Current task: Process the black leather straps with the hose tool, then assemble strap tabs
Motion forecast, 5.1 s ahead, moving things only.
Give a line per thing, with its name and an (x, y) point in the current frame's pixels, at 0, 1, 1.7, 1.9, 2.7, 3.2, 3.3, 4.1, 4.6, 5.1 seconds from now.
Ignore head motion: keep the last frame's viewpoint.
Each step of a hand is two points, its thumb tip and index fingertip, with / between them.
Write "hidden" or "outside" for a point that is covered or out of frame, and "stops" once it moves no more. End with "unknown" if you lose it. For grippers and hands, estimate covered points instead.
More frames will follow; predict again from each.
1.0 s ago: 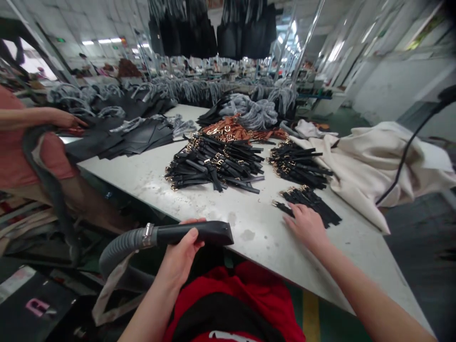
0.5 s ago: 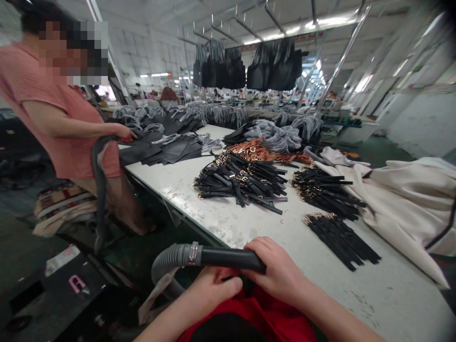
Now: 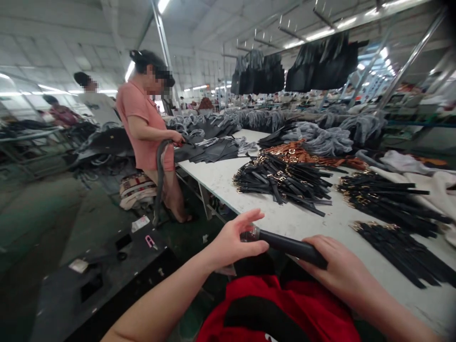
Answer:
black nozzle with gray hose: (289, 246) (258, 189) (267, 190) (285, 196) (298, 199) (294, 196) (300, 196) (289, 189) (286, 195) (294, 195)
black leather strap with buckle: hidden (287, 173) (298, 215) (306, 221) (308, 220) (307, 220) (309, 218) (308, 217) (308, 219) (307, 221)
left hand: (282, 243)/(278, 205) (262, 193)/(263, 189) (280, 195)/(277, 195) (303, 202)/(295, 201) (315, 207)/(304, 204) (315, 205)/(307, 203) (315, 205)/(307, 202) (302, 197)/(294, 196) (302, 204)/(294, 202) (313, 204)/(304, 202)
right hand: (318, 254)/(316, 244) (288, 176)/(290, 171) (318, 220)/(314, 212) (322, 219)/(315, 221) (322, 221)/(317, 218) (322, 221)/(317, 218) (322, 221)/(317, 217) (318, 217)/(317, 219) (319, 218)/(318, 221) (324, 222)/(317, 217)

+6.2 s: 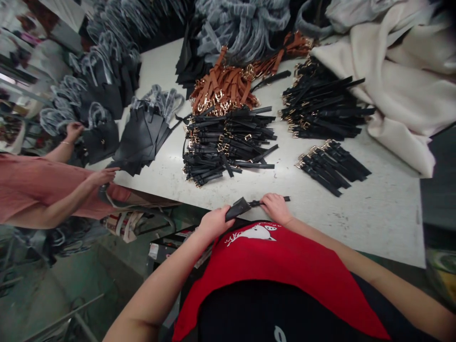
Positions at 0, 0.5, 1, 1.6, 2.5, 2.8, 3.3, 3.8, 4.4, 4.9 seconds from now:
black nozzle with gray hose: (236, 209) (242, 214) (247, 210) (246, 208) (244, 205) (229, 204) (223, 209) (234, 211) (252, 203) (248, 207)
black leather strap with buckle: (269, 200) (270, 202) (271, 203) (271, 201) (271, 202) (292, 182) (301, 182) stops
black leather strap with buckle: hidden hidden hidden hidden hidden hidden (249, 166) (268, 199) (275, 195) (274, 197)
left hand: (251, 216)/(247, 208) (257, 220)/(252, 212) (265, 215)/(258, 207) (262, 214)/(255, 206) (261, 209)/(253, 201) (242, 208)/(237, 202) (234, 213)/(230, 209) (250, 214)/(242, 208) (267, 207)/(258, 201) (266, 210)/(257, 205)
right hand: (277, 201)/(277, 199) (277, 201)/(277, 198) (281, 199)/(277, 196) (283, 197)/(277, 191) (277, 202)/(277, 195) (302, 179)/(304, 173) (259, 160)/(257, 159) (281, 195)/(279, 188) (280, 194)/(277, 188) (284, 198)/(281, 192)

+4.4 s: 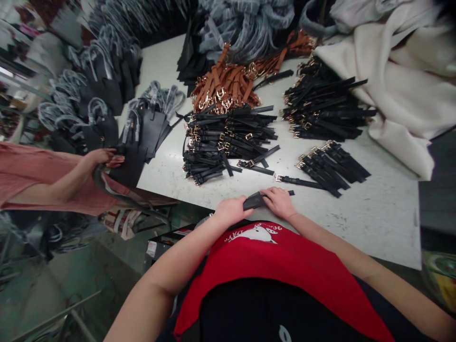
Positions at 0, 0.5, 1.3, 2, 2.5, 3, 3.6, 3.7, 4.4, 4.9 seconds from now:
black nozzle with gray hose: (251, 202) (247, 206) (262, 196) (248, 203) (260, 201) (266, 204) (231, 214) (232, 215) (237, 223) (252, 211)
black leather strap with buckle: (274, 195) (273, 197) (274, 191) (271, 197) (274, 193) (271, 194) (273, 198) (274, 203) (270, 208) (270, 204)
left hand: (266, 207)/(257, 200) (265, 210)/(256, 204) (279, 202)/(269, 194) (265, 208)/(256, 201) (278, 206)/(271, 198) (283, 209)/(276, 204) (248, 219)/(240, 214) (248, 220)/(240, 215) (254, 229)/(244, 221) (275, 214)/(263, 207)
right hand: (279, 194)/(276, 188) (283, 198)/(280, 193) (287, 192)/(279, 185) (285, 199)/(281, 194) (287, 193)/(283, 190) (286, 193)/(282, 189) (275, 202)/(279, 195) (276, 203)/(279, 196) (286, 205)/(286, 195) (290, 198)/(290, 197)

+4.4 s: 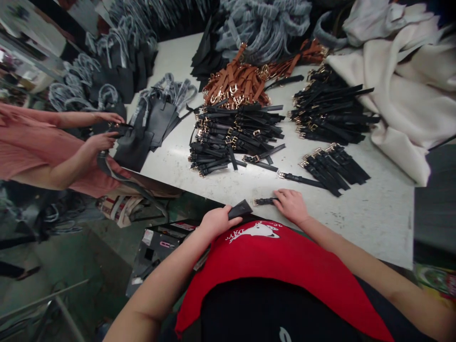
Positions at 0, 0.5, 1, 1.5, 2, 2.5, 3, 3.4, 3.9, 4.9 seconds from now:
black nozzle with gray hose: (239, 210) (255, 199) (270, 191) (262, 192) (271, 191) (260, 194) (268, 193) (257, 200) (258, 202) (262, 203)
black leather strap with buckle: (271, 200) (271, 197) (278, 192) (272, 193) (276, 191) (271, 196) (275, 197) stops
left hand: (256, 216)/(245, 210) (277, 203)/(265, 197) (289, 199)/(276, 192) (286, 198)/(273, 190) (288, 200)/(275, 192) (283, 198)/(272, 192) (286, 198)/(274, 193) (276, 205)/(263, 201) (278, 204)/(265, 200) (282, 206)/(268, 202)
right hand: (287, 198)/(287, 189) (291, 193)/(291, 191) (293, 191)/(291, 190) (293, 190)/(289, 189) (291, 190)/(289, 189) (290, 191)/(287, 190) (291, 191)/(288, 190) (287, 194)/(286, 192) stops

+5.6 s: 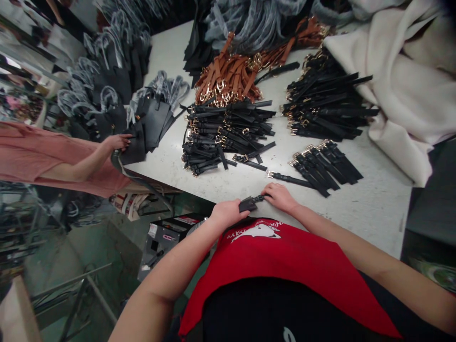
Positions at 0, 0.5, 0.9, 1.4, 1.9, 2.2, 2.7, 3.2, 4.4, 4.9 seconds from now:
black nozzle with gray hose: (246, 205) (255, 203) (241, 207) (245, 211) (247, 209) (252, 208) (250, 212) (252, 206) (236, 202) (249, 198)
black leather strap with buckle: (264, 197) (265, 196) (261, 196) (261, 203) (262, 203) (263, 204) (262, 203) (266, 198) (305, 175) (305, 175)
black leather strap with buckle: (252, 163) (252, 163) (252, 163) (252, 163) (252, 163) (252, 163) (252, 163) (252, 163) (258, 193) (265, 190)
left hand: (265, 208)/(254, 203) (274, 206)/(263, 201) (258, 209)/(247, 203) (262, 214)/(253, 207) (265, 213)/(255, 205) (270, 212)/(261, 205) (269, 216)/(260, 207) (268, 210)/(259, 201) (250, 204)/(243, 199) (265, 201)/(256, 194)
right hand: (279, 192)/(277, 190) (279, 192)/(276, 192) (277, 195)/(276, 191) (275, 201)/(275, 195) (278, 203)/(275, 198) (280, 199)/(277, 197) (280, 200)/(277, 197) (287, 194)/(283, 191) (279, 189)/(277, 185) (280, 187)/(278, 184)

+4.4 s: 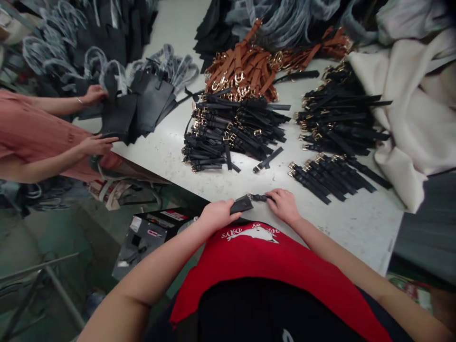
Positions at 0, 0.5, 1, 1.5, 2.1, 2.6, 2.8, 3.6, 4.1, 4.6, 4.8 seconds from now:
black nozzle with gray hose: (240, 205) (256, 202) (255, 204) (268, 201) (271, 200) (257, 205) (251, 207) (249, 204) (251, 203) (256, 200) (250, 202)
black leather strap with buckle: (266, 198) (272, 195) (273, 198) (276, 196) (278, 195) (273, 198) (273, 199) (274, 198) stops
left hand: (257, 210)/(247, 202) (273, 208)/(262, 198) (271, 210)/(260, 201) (285, 208)/(275, 200) (287, 206)/(277, 197) (273, 213)/(262, 204) (273, 211)/(262, 202) (266, 211)/(257, 202) (272, 209)/(262, 198) stops

